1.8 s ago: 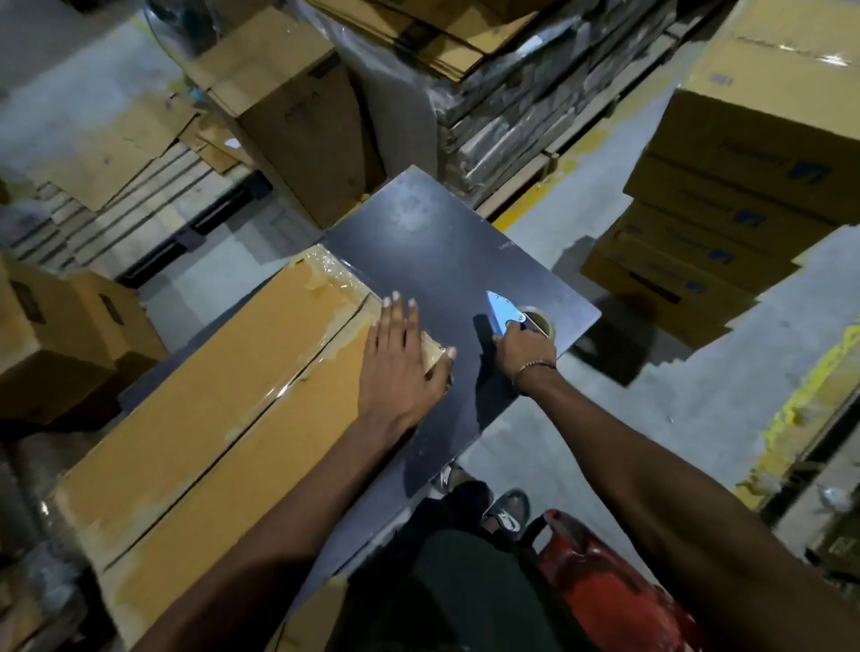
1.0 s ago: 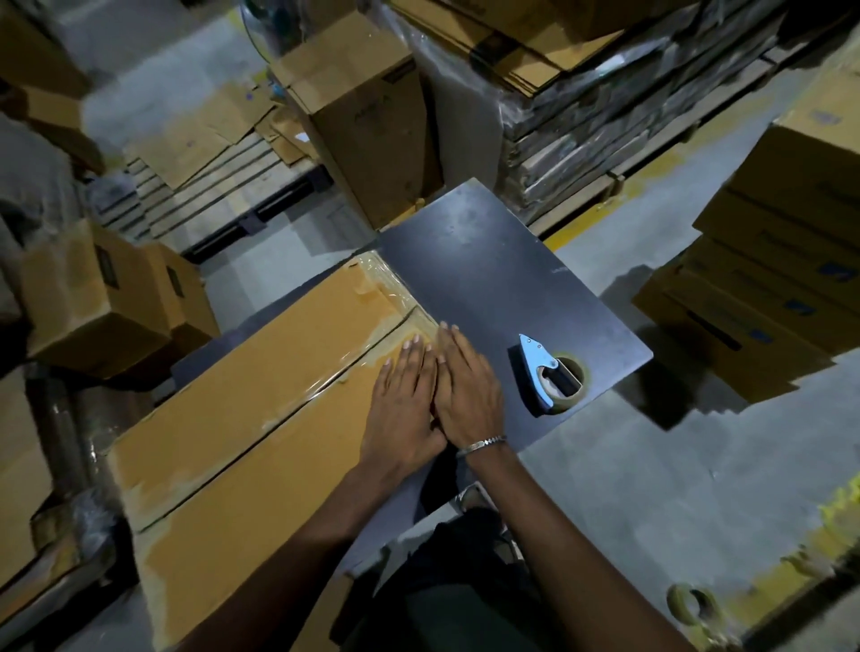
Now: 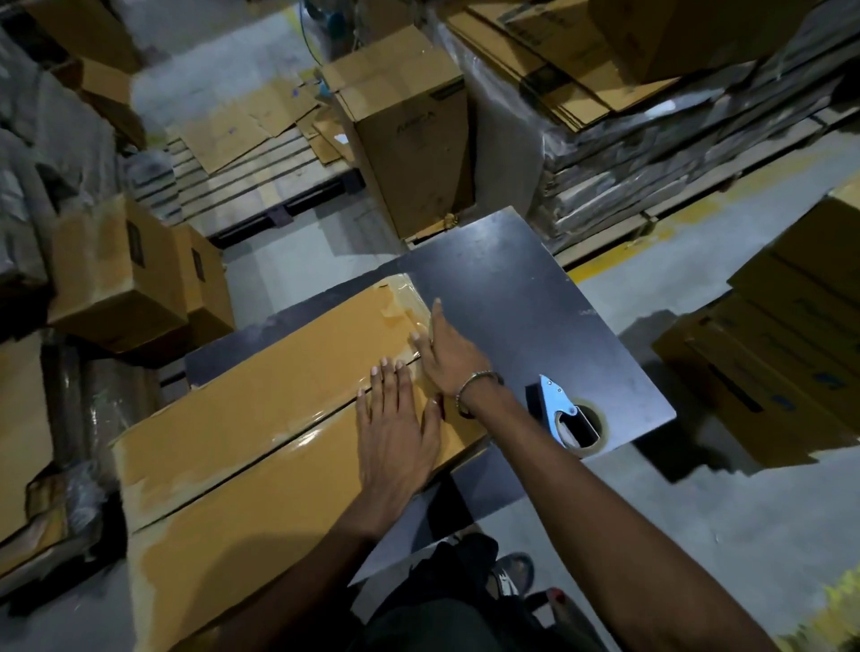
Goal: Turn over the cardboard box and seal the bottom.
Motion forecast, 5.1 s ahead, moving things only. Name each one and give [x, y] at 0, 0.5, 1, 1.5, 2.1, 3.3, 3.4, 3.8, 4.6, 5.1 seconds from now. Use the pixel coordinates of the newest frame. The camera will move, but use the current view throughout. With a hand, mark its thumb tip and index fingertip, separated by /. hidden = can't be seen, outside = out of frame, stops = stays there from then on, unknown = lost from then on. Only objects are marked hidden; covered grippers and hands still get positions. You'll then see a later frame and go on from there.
long taped cardboard box: [289, 444] [289, 444] [289, 444] [294, 435] [362, 338] [374, 325] [372, 332] stops
blue tape dispenser with tape roll: [570, 418] [570, 418] [570, 418] [570, 418] [570, 418] [566, 409] [564, 406] [438, 425] [302, 405] [281, 405]
left hand: [429, 399]/[396, 365] [430, 397]/[396, 367] [431, 394]/[398, 365] [429, 397]/[398, 368] [396, 342]/[377, 319] [390, 394]/[340, 377] [387, 397]/[340, 375] [320, 361]/[362, 387] [220, 388]/[226, 384] [210, 366]/[212, 362]
right hand: [413, 330]/[435, 305] [381, 293]/[405, 280] [369, 276]/[391, 288] [437, 357]/[457, 370] [484, 238]/[507, 236] [541, 438]/[557, 435] [535, 429]/[550, 436] [417, 452]/[420, 456] [204, 392]/[257, 417] [201, 386]/[237, 407]

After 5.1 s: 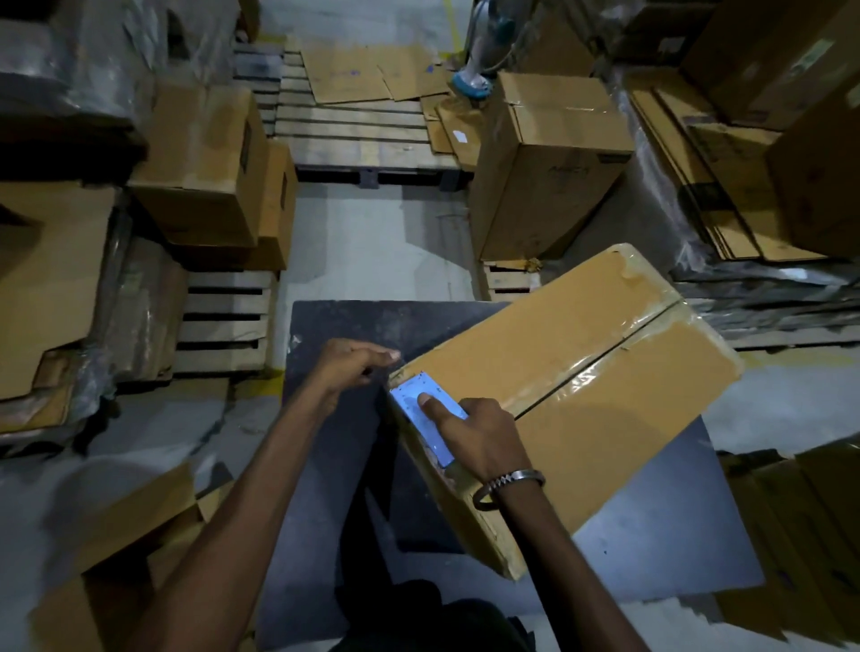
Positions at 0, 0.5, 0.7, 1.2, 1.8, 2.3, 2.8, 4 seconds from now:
long taped cardboard box: [554, 397] [554, 397] [554, 397] [566, 395] [575, 389] [574, 392] [568, 383] [579, 390]
blue tape dispenser with tape roll: [430, 419] [426, 415] [430, 419] [468, 478] [474, 480] [520, 550] [555, 607] [572, 650]
left hand: [397, 356]/[397, 353] [412, 368]/[410, 365] [408, 363]/[405, 363] [414, 368]/[404, 366] [469, 351]/[433, 364] [471, 357]/[432, 344] [513, 413]/[478, 362] [572, 503]/[536, 439]
right hand: [426, 393]/[465, 436] [420, 386]/[453, 421] [427, 392]/[459, 429] [459, 447]/[504, 494] [462, 442]/[496, 476] [506, 510]/[546, 554] [540, 563]/[571, 626] [576, 629]/outside

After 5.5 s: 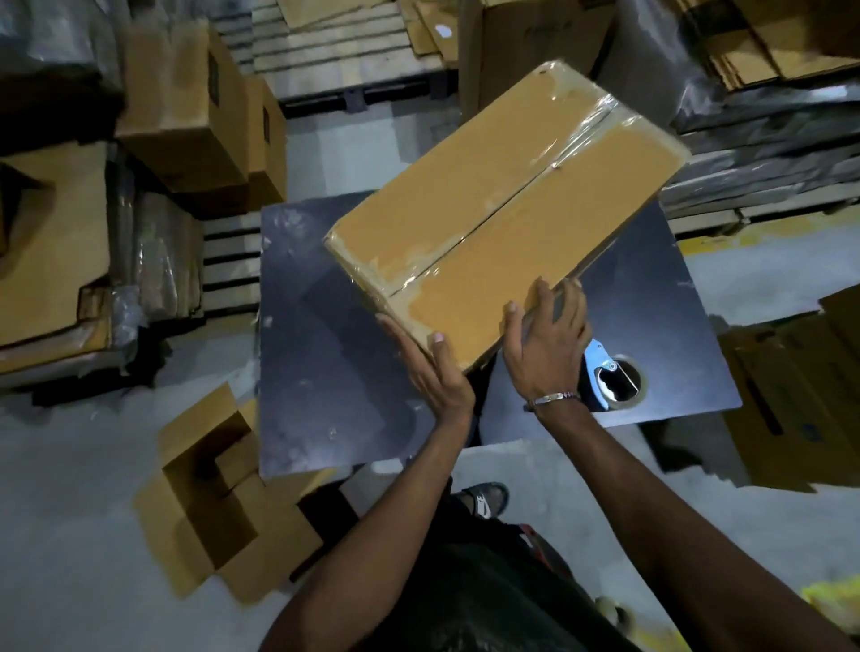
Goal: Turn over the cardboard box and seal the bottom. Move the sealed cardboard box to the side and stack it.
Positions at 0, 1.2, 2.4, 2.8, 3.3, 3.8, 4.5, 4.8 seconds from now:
long taped cardboard box: [500, 215] [486, 205] [478, 209] [495, 215] [512, 205] [654, 142] outside outside
left hand: [434, 331]/[390, 319] [328, 231]/[303, 252] [423, 268]/[351, 268] [417, 262]/[350, 280] [437, 255]/[382, 294] [529, 161]/[461, 177] outside outside
right hand: [520, 307]/[544, 288] [456, 291]/[473, 265] [468, 256]/[473, 222] [561, 165]/[572, 135] [589, 116]/[640, 113] [803, 91]/outside outside outside

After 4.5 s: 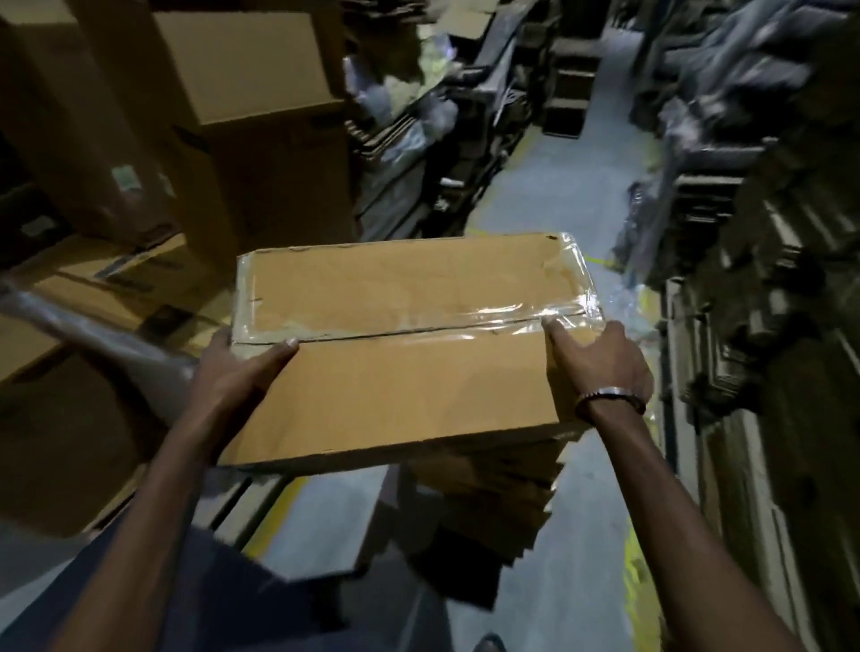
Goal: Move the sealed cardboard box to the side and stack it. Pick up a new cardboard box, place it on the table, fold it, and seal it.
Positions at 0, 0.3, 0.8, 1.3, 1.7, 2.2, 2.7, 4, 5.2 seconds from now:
long taped cardboard box: [417, 343] [513, 287] [525, 270] [545, 261] [532, 282] hidden hidden hidden hidden
left hand: [297, 339]/[258, 329] [416, 277]/[385, 266] [449, 245]/[422, 249] [461, 250]/[439, 247] [321, 452]/[317, 456] outside unknown
right hand: [551, 315]/[606, 332] [637, 276]/[687, 298] [628, 270]/[675, 283] [574, 268]/[590, 267] [376, 385]/[380, 387] outside unknown

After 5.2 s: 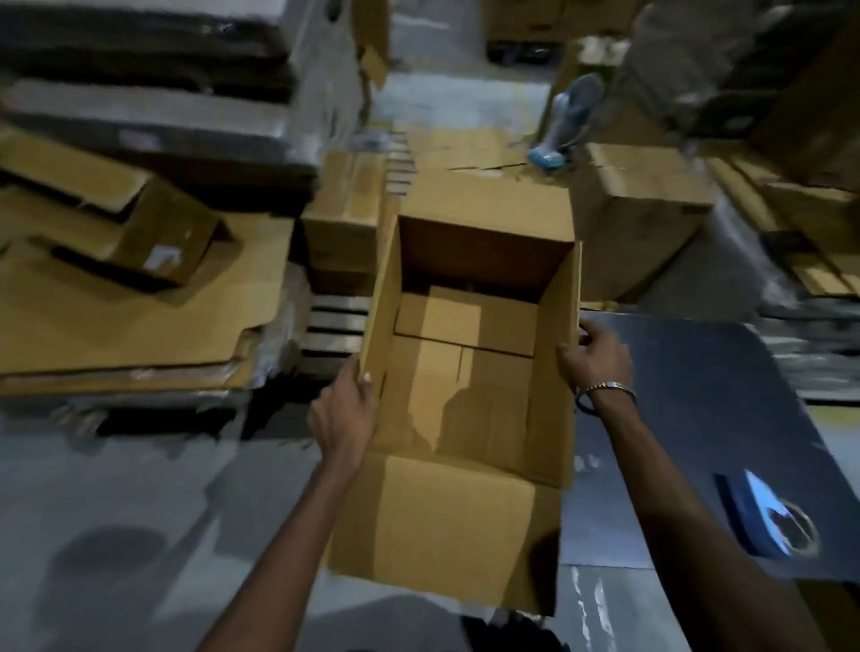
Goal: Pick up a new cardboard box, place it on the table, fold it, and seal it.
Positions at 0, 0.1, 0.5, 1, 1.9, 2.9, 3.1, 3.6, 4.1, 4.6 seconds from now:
cardboard box with printed, torn flaps: [464, 376] [521, 374] [606, 398] [616, 380] [611, 376] [627, 386] [638, 381] [612, 374] [620, 373] [610, 372]
left hand: [363, 373]/[354, 354] [429, 370]/[419, 354] [535, 408]/[525, 402] [588, 445]/[537, 388] [577, 414]/[472, 445] [661, 473]/[635, 427] [639, 448]/[627, 432] [626, 440]/[613, 410] [680, 423]/[659, 376] [686, 437]/[679, 393]
right hand: [561, 347]/[567, 325] [626, 351]/[631, 332] [699, 369]/[700, 354] [728, 346]/[703, 354] [689, 273]/[698, 256] [733, 379]/[728, 392] [770, 377]/[789, 390] [649, 411]/[636, 399] [777, 507]/[768, 516] [756, 515]/[765, 523]

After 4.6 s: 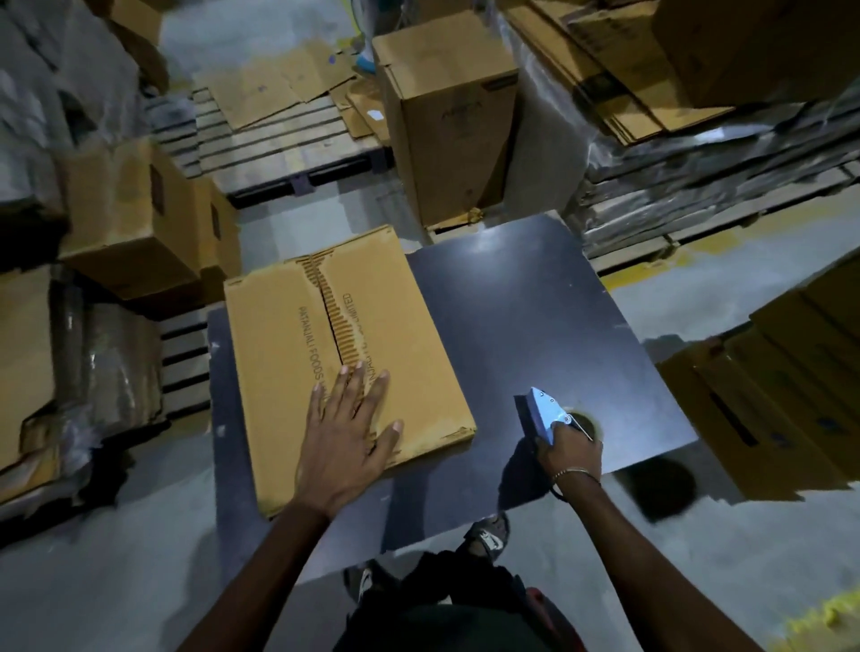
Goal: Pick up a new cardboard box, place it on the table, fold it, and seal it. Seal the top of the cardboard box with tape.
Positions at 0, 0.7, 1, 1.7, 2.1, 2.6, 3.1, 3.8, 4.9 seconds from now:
blue tape dispenser with tape roll: [559, 419] [414, 324] [376, 361] [326, 346] [301, 349] [304, 343] [277, 330] [273, 330] [372, 391]
cardboard box with printed, torn flaps: [343, 356] [366, 404] [372, 395] [372, 395] [372, 395] [372, 395] [372, 395] [377, 388] [386, 396]
left hand: [391, 422]/[379, 373] [359, 363]/[359, 349] [310, 330]/[334, 342] [282, 329]/[308, 328] [259, 325]/[281, 328] [266, 328]/[276, 324] [254, 311]/[258, 310] [269, 312]/[275, 318] [270, 305]/[280, 316]
right hand: [541, 436]/[554, 438] [414, 330]/[414, 332] [380, 364]/[374, 361] [316, 347]/[347, 351] [294, 344]/[316, 352] [292, 335]/[298, 343] [280, 318]/[313, 331] [267, 313]/[303, 336] [364, 377]/[410, 390]

